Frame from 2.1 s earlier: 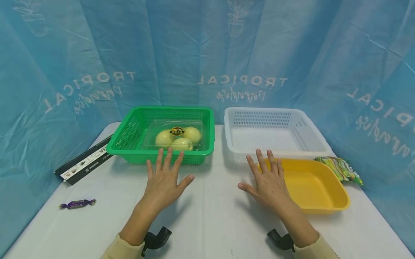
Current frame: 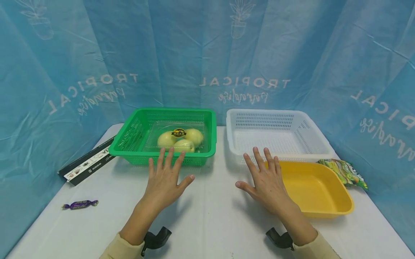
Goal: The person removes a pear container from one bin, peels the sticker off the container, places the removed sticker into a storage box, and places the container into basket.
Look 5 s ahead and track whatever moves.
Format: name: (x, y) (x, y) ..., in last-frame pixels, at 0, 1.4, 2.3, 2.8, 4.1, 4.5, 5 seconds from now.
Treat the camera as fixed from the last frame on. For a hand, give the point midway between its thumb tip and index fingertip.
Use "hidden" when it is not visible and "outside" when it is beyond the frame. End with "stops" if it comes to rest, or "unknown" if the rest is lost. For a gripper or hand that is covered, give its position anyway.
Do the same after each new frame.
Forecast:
right hand: (236, 169) (230, 164) (224, 159) (218, 157) (206, 150) (204, 145) (203, 143)

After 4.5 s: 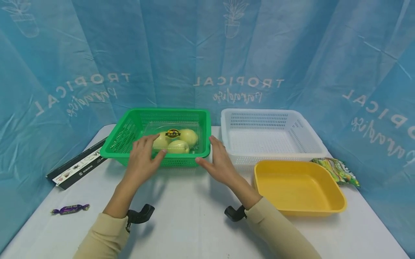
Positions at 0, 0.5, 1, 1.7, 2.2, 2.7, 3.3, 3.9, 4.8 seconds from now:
left hand: (158, 142) (153, 137) (148, 135) (148, 133) (148, 134) (149, 134) (149, 134) (148, 130) (148, 124)

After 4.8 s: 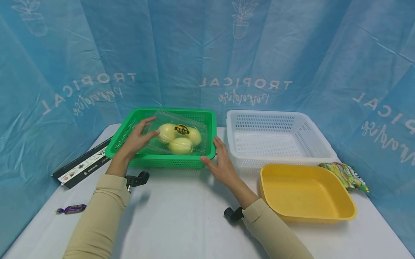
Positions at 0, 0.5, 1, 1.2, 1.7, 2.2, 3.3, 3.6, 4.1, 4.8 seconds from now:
clear plastic container of pears: (178, 135) (178, 134) (178, 134) (176, 133) (165, 124) (156, 126) (155, 166) (152, 183) (154, 204) (163, 208)
black and yellow sticker: (182, 129) (183, 129) (183, 130) (180, 128) (167, 115) (156, 114) (154, 154) (153, 172) (155, 193) (165, 198)
left hand: (153, 125) (156, 124) (152, 124) (149, 121) (131, 116) (115, 119) (105, 165) (102, 182) (107, 202) (121, 205)

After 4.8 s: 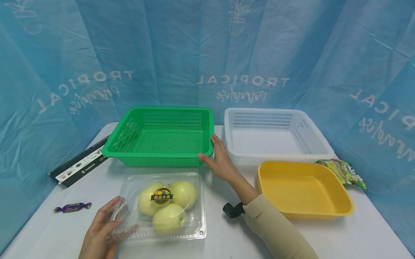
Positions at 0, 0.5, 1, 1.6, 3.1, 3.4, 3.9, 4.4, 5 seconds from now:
clear plastic container of pears: (161, 206) (166, 206) (178, 206) (190, 208) (200, 209) stops
black and yellow sticker: (162, 196) (167, 196) (179, 197) (192, 199) (200, 199) stops
left hand: (118, 203) (126, 205) (139, 204) (153, 203) (164, 201) stops
right hand: (201, 144) (201, 144) (202, 145) (202, 145) (203, 146) (203, 149) (206, 157) (201, 171) (194, 190)

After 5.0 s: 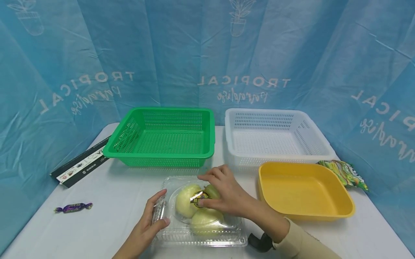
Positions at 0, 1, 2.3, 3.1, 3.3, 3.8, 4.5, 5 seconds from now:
black and yellow sticker: (200, 199) (201, 200) (201, 200) (200, 201) (201, 201) (211, 192) (245, 181) (263, 179)
right hand: (194, 190) (195, 199) (196, 202) (199, 201) (199, 200) (211, 193) (243, 182) (261, 182)

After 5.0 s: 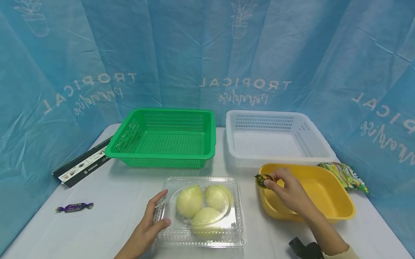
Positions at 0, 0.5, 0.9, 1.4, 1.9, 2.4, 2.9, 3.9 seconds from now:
black and yellow sticker: (263, 181) (281, 183) (288, 183) (290, 187) (291, 192) stops
right hand: (261, 183) (278, 184) (284, 185) (288, 188) (288, 192) (287, 195) (285, 194) (283, 187)

